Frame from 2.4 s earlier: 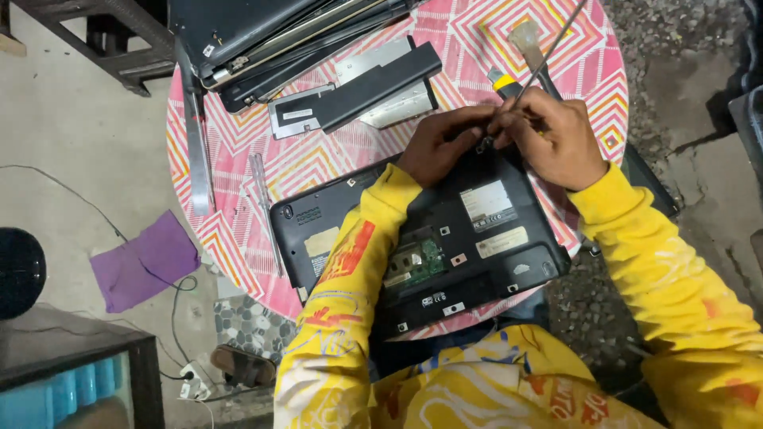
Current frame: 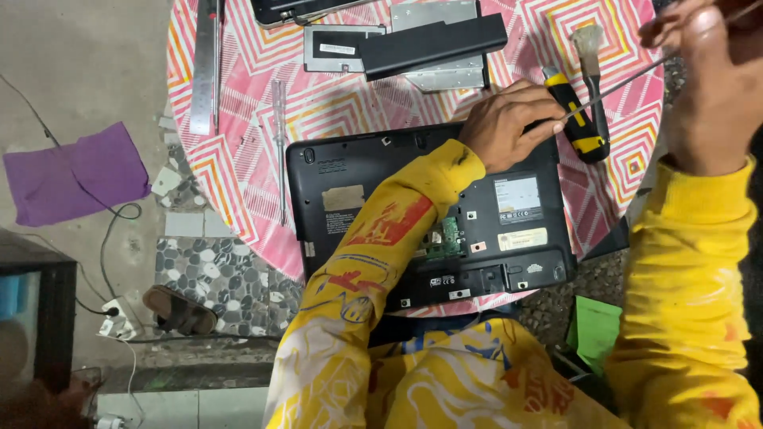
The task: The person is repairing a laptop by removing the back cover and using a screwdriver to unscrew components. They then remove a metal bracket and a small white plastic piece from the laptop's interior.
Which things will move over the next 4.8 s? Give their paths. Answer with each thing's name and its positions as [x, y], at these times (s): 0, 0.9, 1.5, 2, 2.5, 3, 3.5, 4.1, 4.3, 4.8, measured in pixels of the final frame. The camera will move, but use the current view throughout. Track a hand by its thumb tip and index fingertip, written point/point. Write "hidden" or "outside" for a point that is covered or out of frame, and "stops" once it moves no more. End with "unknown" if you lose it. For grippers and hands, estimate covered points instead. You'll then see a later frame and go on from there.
long blue-handled screwdriver: [662, 62] [681, 87] [666, 65] [651, 69] [679, 74] [674, 87] [667, 85] [669, 82] [664, 82] [661, 85]
left hand: [562, 121]/[562, 119] [572, 132]/[556, 126] [568, 118]/[562, 117] [566, 122]/[568, 109] [527, 114]/[541, 110] [521, 141]/[527, 134] [512, 137]/[525, 135] stops
right hand: [718, 8]/[674, 15] [608, 80]/[613, 98] [594, 87]/[595, 102] [591, 90]/[592, 104] [642, 82]/[633, 111] [637, 96]/[626, 117] [640, 91]/[625, 115] [638, 91]/[624, 115] [630, 91]/[619, 116] [622, 97]/[613, 115]

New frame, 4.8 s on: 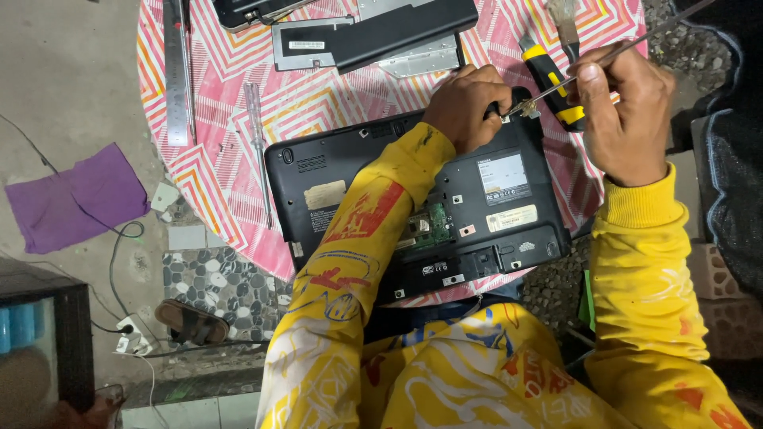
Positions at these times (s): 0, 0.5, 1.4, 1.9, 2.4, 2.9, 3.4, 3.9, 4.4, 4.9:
long blue-handled screwdriver: [629, 45] [628, 45] [623, 50] [603, 44] [605, 43] [612, 45] [625, 49] [672, 122] [674, 148] [670, 142]
left hand: [491, 117]/[499, 115] [491, 117]/[501, 116] [495, 121]/[512, 117] [507, 112]/[508, 114] [504, 112]/[514, 109] [508, 111]/[509, 111] [493, 120]/[504, 116] [495, 118]/[501, 120] [525, 110]/[522, 111] [531, 117]/[532, 108]
right hand: [591, 63]/[585, 83] [591, 62]/[589, 81] [582, 62]/[603, 84] [576, 43]/[598, 69] [581, 51]/[579, 72] [576, 59]/[592, 88] [595, 56]/[603, 85] [667, 116]/[637, 142] [644, 155]/[615, 173] [646, 152]/[616, 171]

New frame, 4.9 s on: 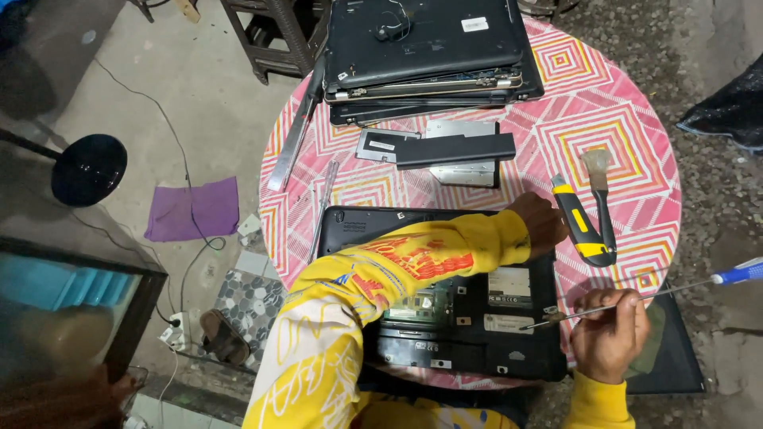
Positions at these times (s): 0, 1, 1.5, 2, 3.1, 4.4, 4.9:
long blue-handled screwdriver: [658, 293] [669, 295] [664, 295] [665, 294] [638, 225] [562, 302] [561, 305]
left hand: [545, 240]/[547, 233] [535, 243]/[544, 235] [542, 238]/[547, 235] [506, 227]/[518, 223] [505, 228]/[510, 233] [269, 259]/[277, 256] [307, 269]/[305, 253]
right hand: [635, 296]/[608, 307] [635, 294]/[608, 301] [633, 293]/[607, 301] [631, 293]/[604, 300] [595, 222]/[598, 246] [577, 294]/[569, 303] [582, 295]/[565, 304]

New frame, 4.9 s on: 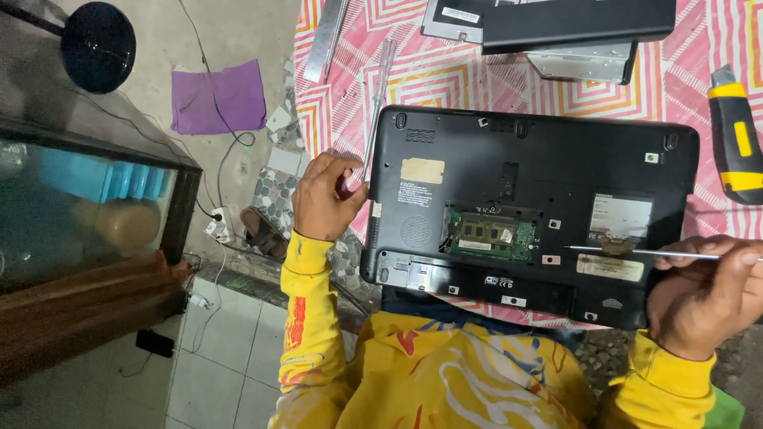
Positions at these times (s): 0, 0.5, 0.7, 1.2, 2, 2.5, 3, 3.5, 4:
long blue-handled screwdriver: [703, 256] [724, 256] [749, 257] outside outside outside outside outside outside
thin clear-handled screwdriver: [378, 107] [364, 96] [364, 116] [522, 133] [547, 178] [614, 160] [587, 151] [589, 145] [597, 145]
left hand: [361, 186]/[359, 166] [321, 125]/[326, 122] [331, 121]/[332, 121] [531, 126]/[529, 127] [582, 188]/[580, 176] [577, 180]/[604, 148] [591, 175]/[568, 153] [562, 148]/[576, 144] [567, 158]/[590, 139]
right hand: [748, 249]/[709, 254] [750, 246]/[705, 254] [753, 248]/[707, 256] [759, 247]/[716, 256] outside/[721, 256] outside/[723, 255] outside/[719, 254] outside/[725, 255] [759, 246]/[717, 252]

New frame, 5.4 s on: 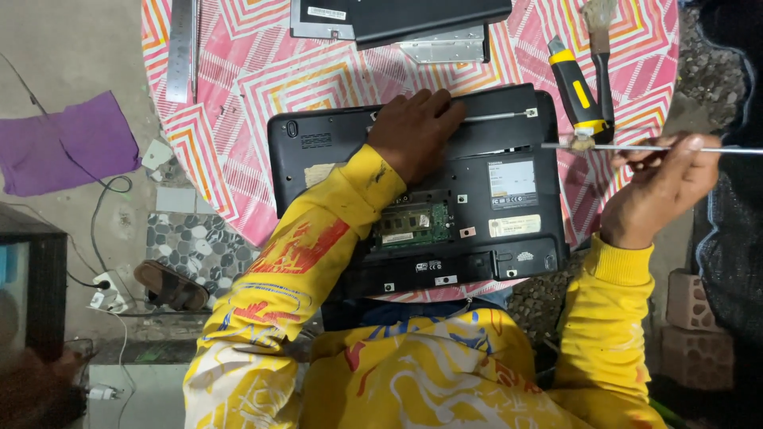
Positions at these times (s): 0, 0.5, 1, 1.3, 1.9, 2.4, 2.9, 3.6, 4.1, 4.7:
long blue-handled screwdriver: [697, 149] [614, 86] [601, 78] [627, 84] [599, 54] [622, 73] [626, 74] [417, 199] [610, 126] [581, 145]
thin clear-handled screwdriver: [471, 118] [510, 112] [500, 109] [495, 75] outside [437, 39] [521, 58] stops
black plastic drive bay cover: [477, 122] [499, 113] [497, 118] [513, 116] [503, 112] [527, 96] [519, 101] [460, 170] [417, 105] outside
left hand: [444, 133]/[460, 111] [462, 124]/[462, 117] [462, 121]/[463, 118] [452, 103]/[451, 82] [449, 101]/[438, 103] [393, 91]/[390, 81] [427, 82]/[430, 65] [423, 230]/[440, 184] [394, 162]/[400, 140] [373, 24]/[379, 4]
right hand: [693, 137]/[660, 151] [603, 112]/[575, 118] [561, 105]/[557, 115] [580, 109]/[570, 121] [555, 114]/[558, 143] [579, 105]/[578, 128] [578, 113]/[567, 123] [496, 217]/[494, 201] [571, 218]/[548, 207] [577, 210]/[552, 209]

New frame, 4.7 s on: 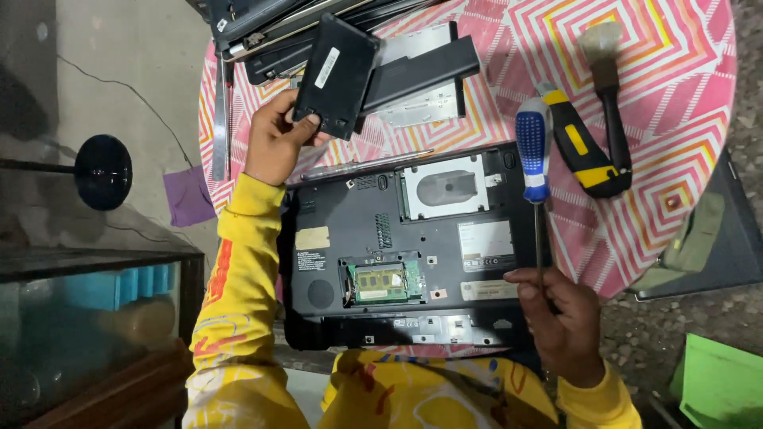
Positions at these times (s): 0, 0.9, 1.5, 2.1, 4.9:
long blue-handled screwdriver: [538, 209] [551, 194] [553, 202] [561, 191] [374, 102]
black plastic drive bay cover: [336, 76] [371, 54] stops
left hand: [318, 116]/[322, 99] [440, 196]/[456, 178] [461, 174]/[478, 171] [465, 167]/[471, 178] [364, 171]/[383, 162]
right hand: [527, 284]/[510, 278] [527, 271]/[512, 270] [528, 274]/[513, 271] [533, 272]/[518, 271] [368, 52]/[371, 14]

